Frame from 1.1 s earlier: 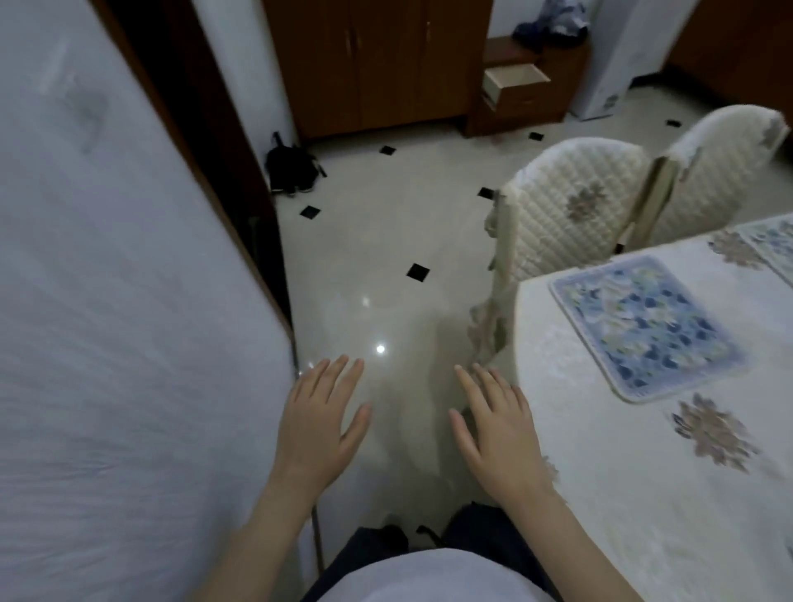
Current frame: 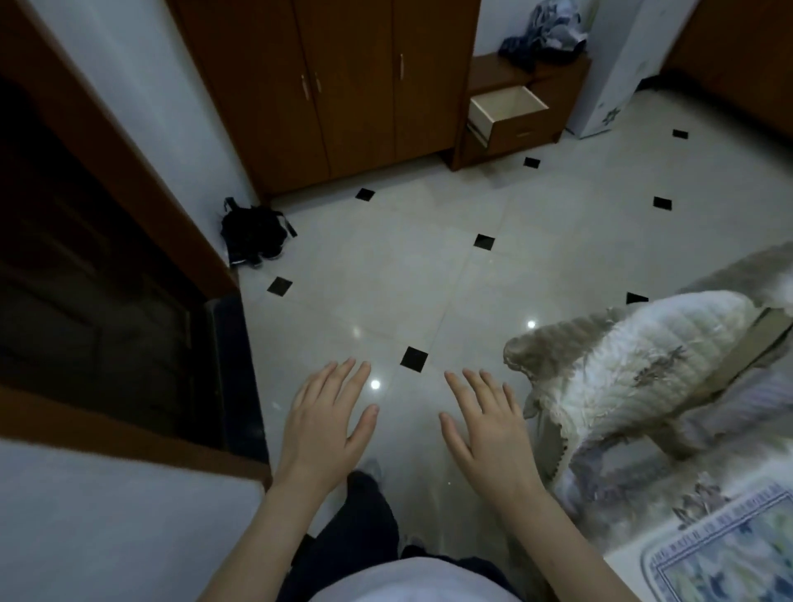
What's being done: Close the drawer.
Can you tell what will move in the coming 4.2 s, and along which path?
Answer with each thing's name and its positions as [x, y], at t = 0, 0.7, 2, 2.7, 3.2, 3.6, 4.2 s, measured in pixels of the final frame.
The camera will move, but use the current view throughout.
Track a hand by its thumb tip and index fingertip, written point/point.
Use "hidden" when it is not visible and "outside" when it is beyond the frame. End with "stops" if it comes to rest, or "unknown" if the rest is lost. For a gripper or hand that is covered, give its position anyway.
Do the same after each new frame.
left hand: [371, 403]/[364, 369] [436, 160]/[438, 158] [554, 8]/[551, 10] outside outside [539, 38]/[530, 39] [500, 78]/[493, 68]
right hand: [446, 412]/[450, 378] [480, 188]/[492, 182] [588, 16]/[592, 16] outside outside [555, 35]/[548, 35] [516, 111]/[508, 106]

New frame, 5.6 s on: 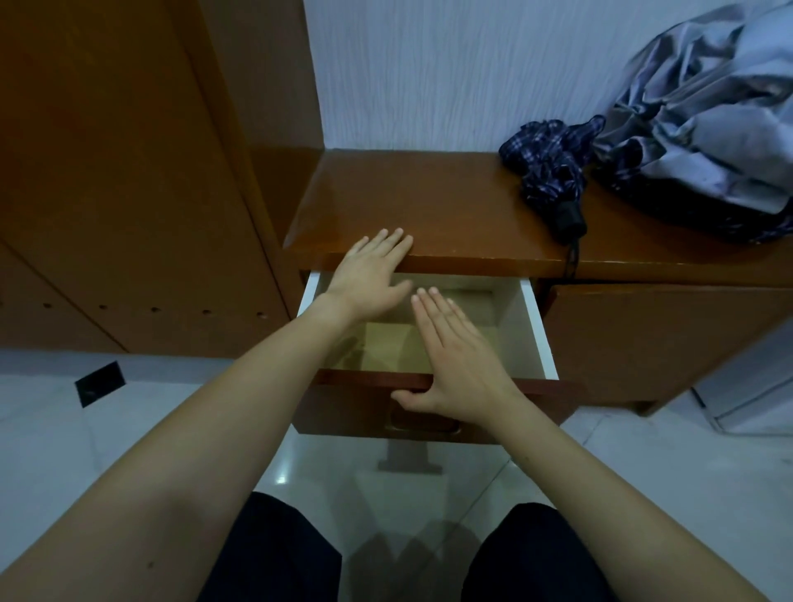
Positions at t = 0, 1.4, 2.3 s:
wooden drawer with white interior: [424, 354] [421, 309] [419, 297]
left hand: [411, 274]/[410, 230] [401, 294]/[406, 236] [406, 289]/[404, 223]
right hand: [390, 388]/[414, 294] [433, 297]/[447, 242] [433, 293]/[445, 231]

